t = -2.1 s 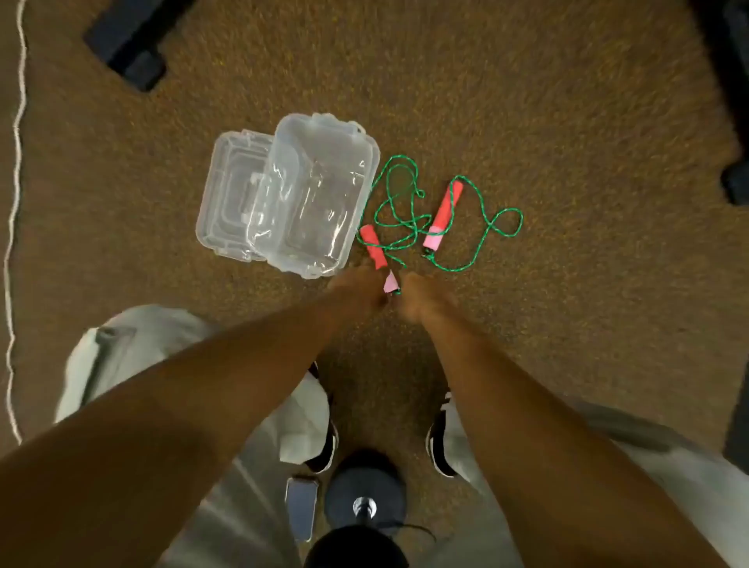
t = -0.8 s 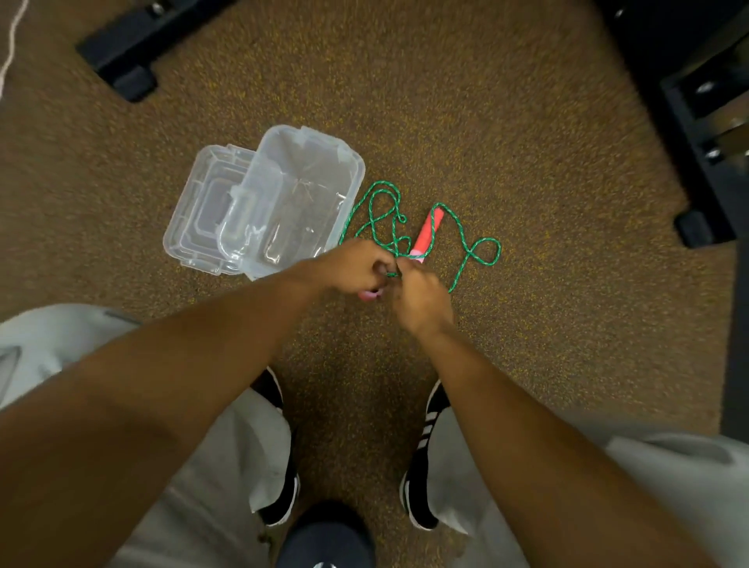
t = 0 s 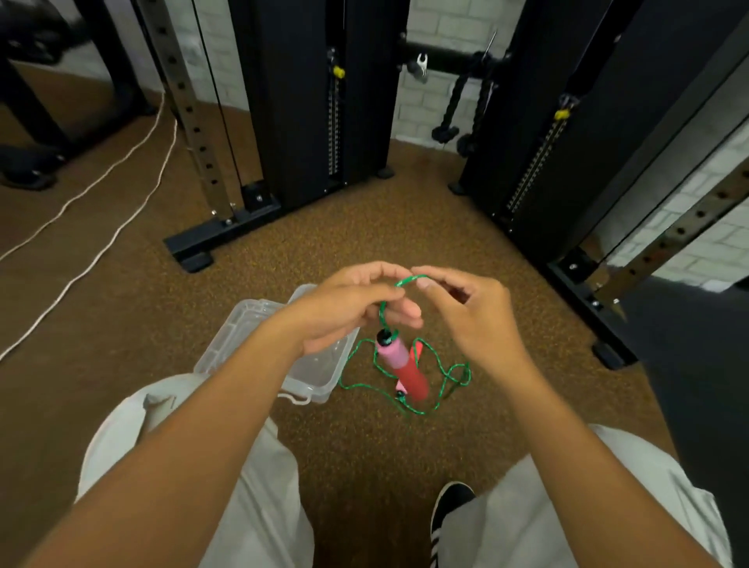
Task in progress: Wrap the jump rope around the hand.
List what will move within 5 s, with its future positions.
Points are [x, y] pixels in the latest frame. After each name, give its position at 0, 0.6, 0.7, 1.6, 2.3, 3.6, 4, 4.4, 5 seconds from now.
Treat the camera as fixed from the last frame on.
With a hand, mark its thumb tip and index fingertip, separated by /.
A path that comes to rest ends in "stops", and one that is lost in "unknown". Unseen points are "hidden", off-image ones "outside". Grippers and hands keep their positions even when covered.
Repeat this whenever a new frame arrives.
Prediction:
green jump rope with red and pink handles: [396, 349] [382, 351] [380, 344] [368, 345] [366, 317] [361, 332] [381, 337] [375, 327] [368, 307]
left hand: [400, 292]/[414, 282] [389, 293]/[402, 264] [384, 280]/[394, 249] [388, 296]/[397, 308] [378, 275]/[395, 281] [382, 276]/[399, 286] [390, 292]/[411, 307] [390, 284]/[412, 296] [379, 273]/[399, 250]
right hand: [422, 284]/[412, 273] [422, 288]/[421, 288] [411, 300]/[405, 300] [419, 289]/[415, 286] [370, 316]/[371, 326] [372, 309]/[370, 311] [401, 289]/[395, 280] [410, 279]/[407, 277] [382, 308]/[368, 307]

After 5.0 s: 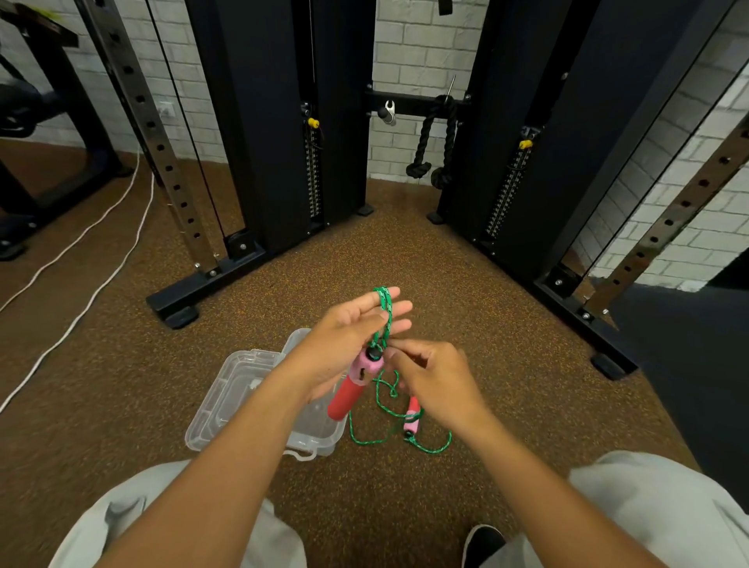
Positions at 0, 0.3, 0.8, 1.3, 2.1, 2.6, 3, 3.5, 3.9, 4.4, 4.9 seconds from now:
green jump rope with red and pink handles: [376, 351] [375, 345] [394, 360] [390, 360] [375, 329] [397, 355] [397, 354] [368, 319] [381, 333] [404, 355] [390, 314]
left hand: [383, 315]/[400, 290] [371, 310]/[392, 295] [402, 324]/[419, 328] [400, 327]/[417, 335] [375, 315]/[393, 286] [397, 337]/[421, 335] [384, 297]/[429, 330] [352, 266]/[390, 278] [376, 280]/[400, 305] [376, 283]/[431, 346] [315, 259]/[401, 279]
right hand: [390, 351]/[375, 351] [392, 348]/[386, 350] [416, 312]/[414, 308] [409, 313]/[398, 302] [397, 345]/[391, 343] [417, 321]/[420, 318] [432, 310]/[426, 306] [378, 364]/[379, 367] [388, 342]/[387, 345] [417, 315]/[417, 319] [408, 340]/[392, 323]

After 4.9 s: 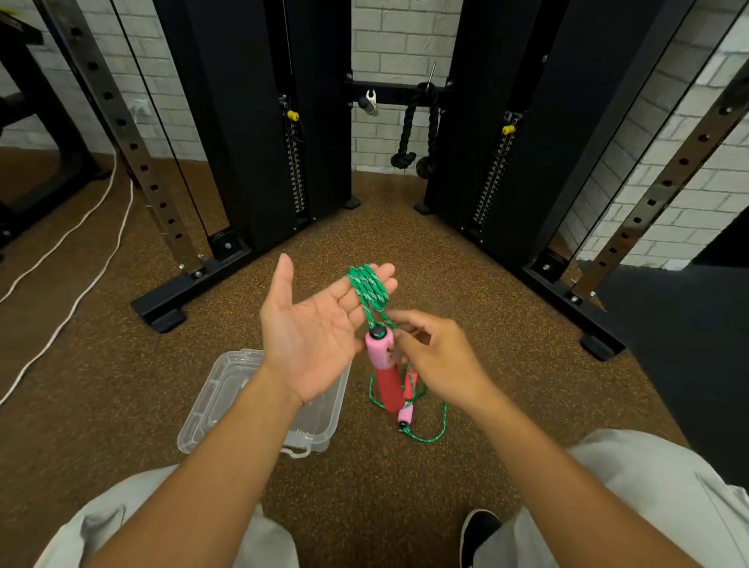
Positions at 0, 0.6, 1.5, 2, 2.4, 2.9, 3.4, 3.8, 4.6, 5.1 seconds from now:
green jump rope with red and pink handles: [373, 307] [365, 305] [398, 355] [393, 342] [377, 321] [372, 320] [390, 338] [395, 352] [388, 314] [375, 313]
left hand: [292, 254]/[383, 270] [298, 254]/[373, 270] [395, 305]/[424, 343] [397, 337]/[418, 326] [363, 291]/[396, 293] [362, 283]/[397, 294] [389, 306]/[421, 320] [389, 332]/[422, 335] [377, 299]/[404, 286] [354, 274]/[390, 281]
right hand: [394, 332]/[377, 316] [397, 326]/[385, 325] [422, 304]/[421, 302] [415, 306]/[409, 307] [383, 340]/[378, 356] [396, 335]/[393, 340] [397, 333]/[404, 330] [418, 319]/[417, 313] [401, 329]/[393, 336] [382, 357]/[384, 365]

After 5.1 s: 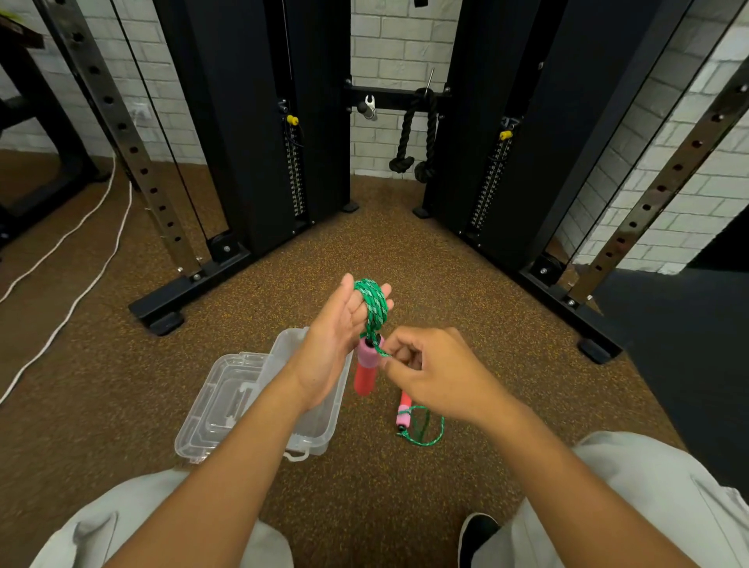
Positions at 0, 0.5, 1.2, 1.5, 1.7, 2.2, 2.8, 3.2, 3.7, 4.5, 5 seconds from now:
green jump rope with red and pink handles: [373, 316] [405, 355] [396, 341] [384, 323] [372, 315] [369, 316] [396, 351] [400, 356] [385, 317] [383, 332] [387, 359]
left hand: [353, 278]/[388, 284] [394, 308]/[432, 340] [366, 290]/[426, 332] [352, 280]/[408, 303] [342, 275]/[390, 290] [340, 271]/[386, 291] [382, 296]/[421, 334] [372, 290]/[429, 363] [326, 269]/[404, 296] [370, 288]/[391, 310] [391, 304]/[414, 367]
right hand: [380, 360]/[382, 368] [416, 322]/[418, 325] [418, 319]/[405, 316] [398, 332]/[391, 359] [393, 340]/[386, 361] [379, 361]/[395, 385] [404, 331]/[407, 332] [411, 320]/[411, 319] [398, 334]/[397, 356] [392, 334]/[394, 338] [403, 333]/[404, 333]

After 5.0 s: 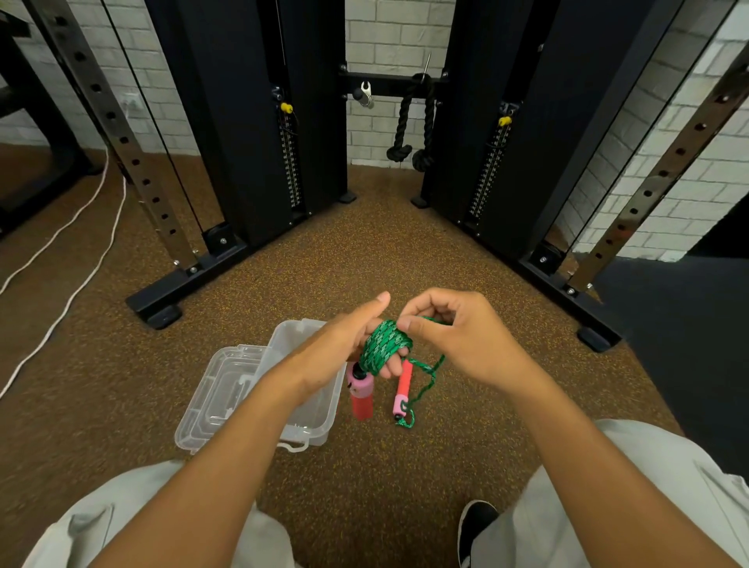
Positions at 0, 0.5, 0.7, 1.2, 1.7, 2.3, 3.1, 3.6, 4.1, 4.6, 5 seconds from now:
green jump rope with red and pink handles: [383, 349] [373, 306] [369, 294] [371, 299] [376, 322] [369, 358] [365, 337] [371, 313] [348, 293] [375, 305] [388, 344]
left hand: [386, 293]/[411, 357] [355, 288]/[400, 288] [336, 272]/[388, 269] [349, 270]/[383, 273] [374, 290]/[378, 321] [372, 284]/[397, 372] [339, 263]/[392, 343] [321, 256]/[398, 304] [311, 255]/[362, 271] [367, 282]/[380, 287] [388, 299]/[404, 360]
right hand: [399, 322]/[400, 323] [406, 313]/[393, 309] [398, 320]/[397, 309] [382, 332]/[384, 344] [381, 333]/[379, 345] [378, 346]/[396, 351] [412, 303]/[402, 311] [400, 318]/[392, 324] [367, 357]/[365, 354] [393, 342]/[389, 345] [393, 329]/[395, 338]

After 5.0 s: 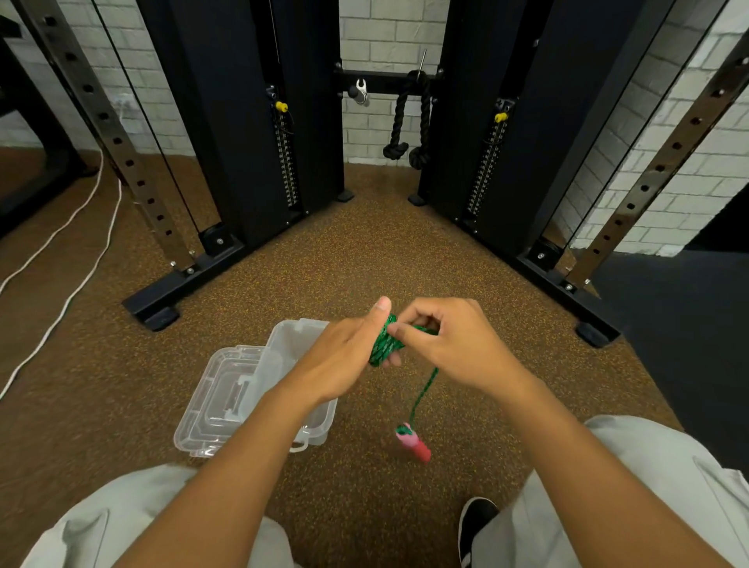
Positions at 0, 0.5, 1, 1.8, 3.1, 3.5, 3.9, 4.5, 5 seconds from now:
green jump rope with red and pink handles: [385, 343] [392, 344] [364, 291] [376, 360] [361, 308] [372, 347] [375, 351] [371, 349] [374, 339]
left hand: [384, 298]/[402, 359] [372, 286]/[419, 341] [301, 248]/[381, 269] [354, 284]/[399, 371] [341, 265]/[363, 289] [371, 290]/[397, 339] [398, 342]/[401, 353] [375, 346]/[375, 347] [384, 340]/[383, 331]
right hand: [390, 328]/[392, 337] [400, 299]/[401, 307] [396, 316]/[388, 320] [393, 332]/[391, 338] [380, 348]/[382, 360] [399, 345]/[389, 352] [408, 333]/[398, 332] [390, 359]/[361, 314] [380, 342]/[378, 318]

